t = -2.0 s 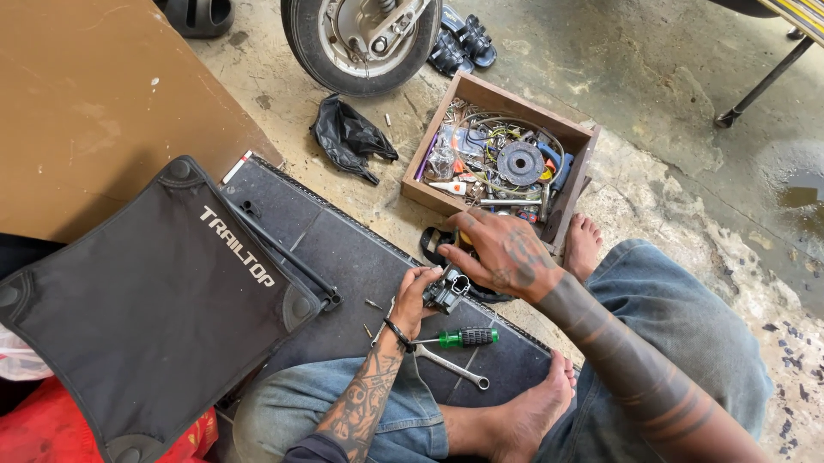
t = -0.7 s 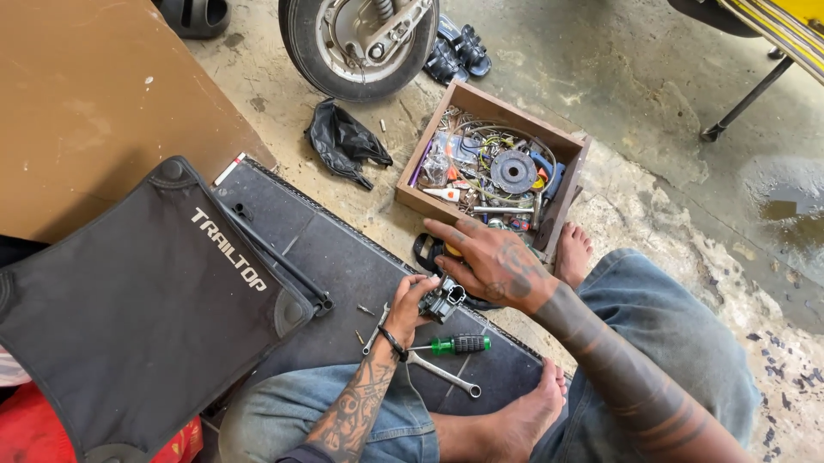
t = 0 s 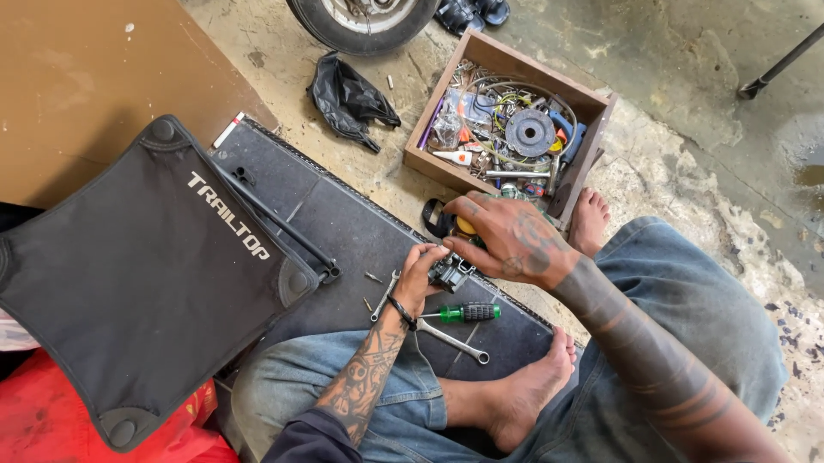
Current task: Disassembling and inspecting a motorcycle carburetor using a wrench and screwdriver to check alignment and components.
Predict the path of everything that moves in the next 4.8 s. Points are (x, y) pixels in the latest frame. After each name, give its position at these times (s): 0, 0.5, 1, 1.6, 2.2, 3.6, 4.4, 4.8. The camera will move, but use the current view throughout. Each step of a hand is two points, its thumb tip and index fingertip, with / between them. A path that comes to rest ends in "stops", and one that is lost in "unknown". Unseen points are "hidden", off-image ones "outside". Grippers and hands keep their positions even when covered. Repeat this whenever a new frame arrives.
grey metal carburetor: (449, 271) (450, 268) (449, 269) (451, 270) (445, 268) (439, 257) stops
left hand: (447, 244)/(437, 244) (446, 243)/(435, 244) (445, 244)/(434, 245) (446, 246)/(435, 246) (446, 244)/(430, 242) (436, 233)/(420, 234) stops
right hand: (453, 240)/(450, 213) (457, 233)/(447, 199) (450, 233)/(440, 200) (455, 230)/(452, 203) (456, 235)/(440, 192) (447, 228)/(434, 196) (452, 240)/(442, 213) (454, 231)/(456, 204)

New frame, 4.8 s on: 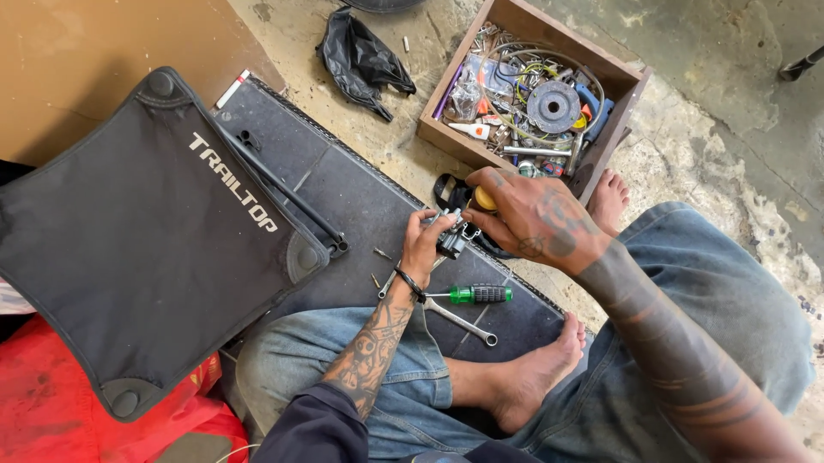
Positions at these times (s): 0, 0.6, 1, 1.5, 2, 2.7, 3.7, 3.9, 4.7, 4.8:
grey metal carburetor: (451, 235) (450, 234) (452, 234) (453, 233) (451, 232) (452, 234) (451, 234) (449, 234) (437, 211) (426, 205)
yellow and brown handled screwdriver: (479, 201) (488, 212) (501, 210) (496, 213) (492, 212) (480, 218) (480, 219) (479, 219) (520, 183) (534, 174)
left hand: (453, 215)/(435, 212) (453, 215)/(435, 213) (456, 219)/(435, 213) (457, 219)/(437, 213) (454, 217)/(435, 213) (454, 217)/(435, 213) (456, 217)/(436, 213) (451, 215)/(434, 213) (411, 204)/(416, 195) (397, 197)/(404, 188)
right hand: (475, 214)/(478, 185) (479, 220)/(471, 194) (497, 224)/(492, 202) (484, 227)/(496, 207) (482, 226)/(492, 200) (472, 237)/(475, 208) (471, 233)/(471, 214) (467, 231)/(469, 209) (522, 193)/(537, 176) (541, 179)/(560, 165)

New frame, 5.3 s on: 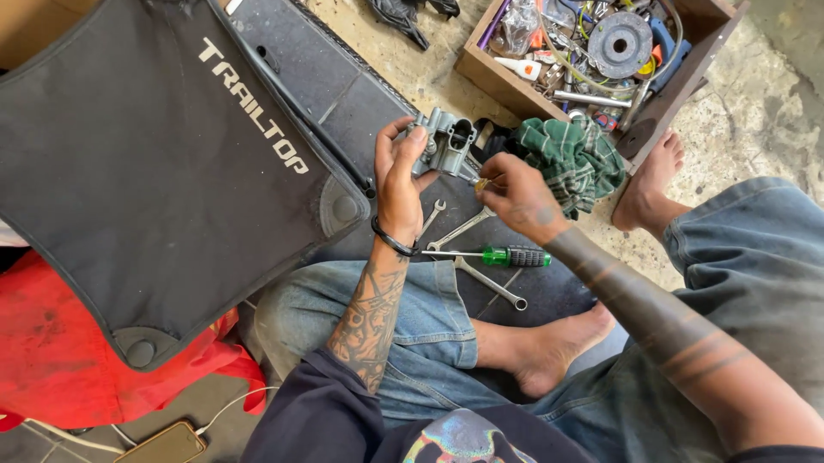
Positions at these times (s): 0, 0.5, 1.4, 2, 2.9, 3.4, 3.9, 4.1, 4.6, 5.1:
grey metal carburetor: (444, 143) (443, 144) (468, 174) (535, 206) (643, 309) (619, 407) outside outside outside (528, 394)
yellow and brown handled screwdriver: (482, 186) (465, 194) (434, 207) stops
left hand: (420, 129)/(412, 118) (415, 126)/(414, 114) (436, 146)/(451, 129) (516, 192)/(515, 182) (557, 299)/(570, 258) (600, 414)/(613, 389) outside outside outside (497, 372)/(529, 343)
right hand: (480, 196)/(483, 174) (443, 216)/(432, 194) (498, 175)/(490, 139) (553, 213)/(536, 183) (692, 319)/(619, 275) (649, 422)/(585, 334) outside/(605, 436) outside/(589, 435) outside/(581, 417) (551, 410)/(541, 354)

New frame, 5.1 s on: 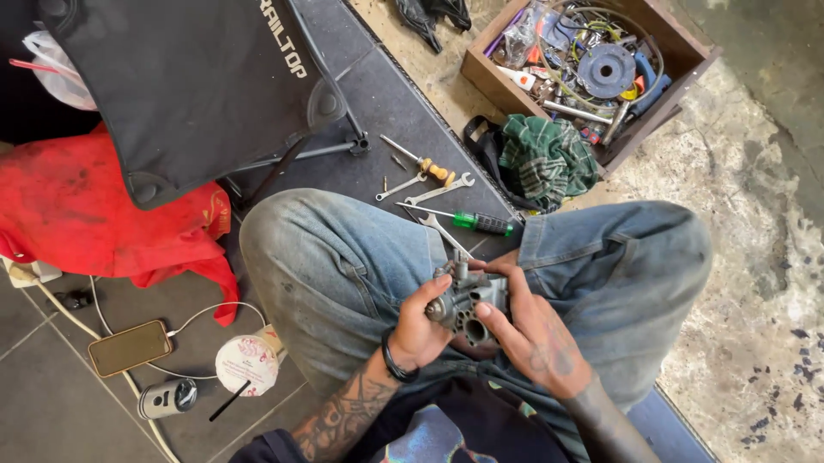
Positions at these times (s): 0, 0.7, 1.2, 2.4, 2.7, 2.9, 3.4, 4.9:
grey metal carburetor: (467, 302) (430, 260) (433, 261) (432, 254) (436, 256) (436, 256) (453, 218) (464, 176)
small brass jet: (384, 184) (384, 184) (384, 184) hidden hidden hidden (521, 170) (471, 166)
large silver combination wrench: (448, 237) (448, 237) (401, 219) hidden hidden hidden hidden (448, 248)
left hand: (445, 280)/(477, 264) (401, 252)/(431, 227) (404, 249)/(426, 231) (405, 242)/(433, 223) (408, 244)/(434, 227) (413, 242)/(434, 229) (440, 201)/(448, 197) (463, 158)/(453, 166)
right hand: (482, 310)/(485, 271) (444, 250)/(452, 251) (427, 240)/(431, 236) (388, 178)/(385, 176) (384, 175)/(384, 179) (396, 169)/(398, 162) (523, 177)/(523, 158) (477, 173)/(472, 169)

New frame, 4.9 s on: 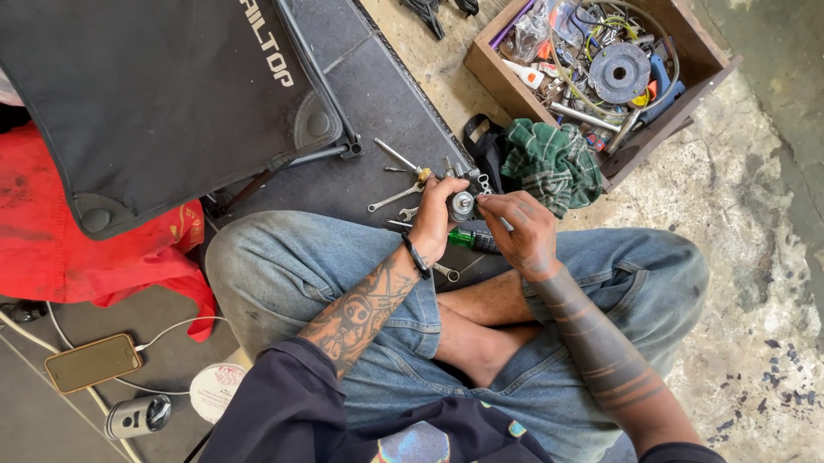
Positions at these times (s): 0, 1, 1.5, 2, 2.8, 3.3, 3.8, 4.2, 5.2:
grey metal carburetor: (466, 197) (399, 143) (397, 144) (398, 146) (462, 177) (487, 207) stops
yellow and brown handled screwdriver: (421, 172) (421, 172) (421, 172) (427, 176) (641, 159) (599, 179) (567, 181) (559, 189) (557, 197)
green and black handled screwdriver: (470, 238) (460, 235) (468, 242) (479, 255) stops
left hand: (467, 179)/(454, 183) (385, 121)/(389, 121) (386, 112)/(382, 121) (383, 114)/(384, 117) (467, 159)/(451, 159) (501, 198)/(480, 194) (501, 204)/(483, 200) (503, 204)/(484, 204) (491, 203)/(475, 201)
right hand: (484, 203)/(479, 199) (452, 229)/(459, 216) (460, 257)/(462, 230) (428, 202)/(440, 174) (674, 143)/(648, 128) (615, 177)/(614, 138) (579, 199)/(561, 151) (568, 211)/(551, 163) (557, 228)/(568, 161)

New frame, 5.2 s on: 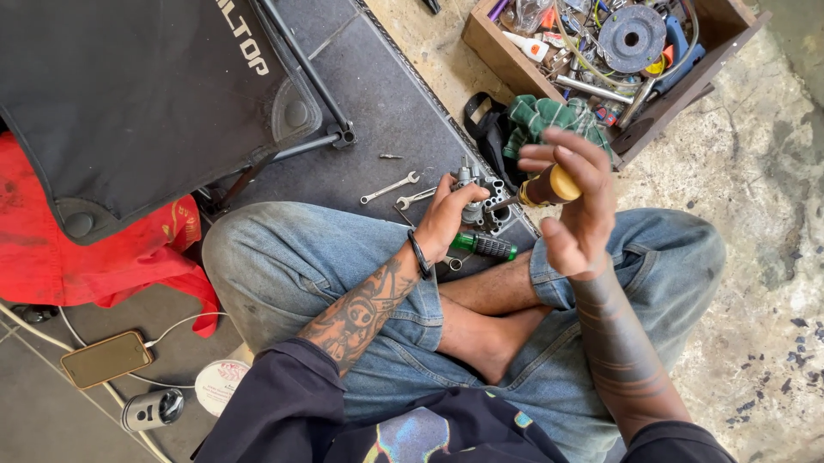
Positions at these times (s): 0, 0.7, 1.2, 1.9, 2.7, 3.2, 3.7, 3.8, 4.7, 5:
right hand: (545, 219)/(555, 147) (542, 196)/(579, 131) (525, 198)/(561, 143) (548, 195)/(549, 129) (536, 215)/(531, 146) (552, 201)/(546, 125) (549, 186)/(585, 112) (526, 191)/(580, 129) (521, 202)/(542, 157) (548, 194)/(572, 127)

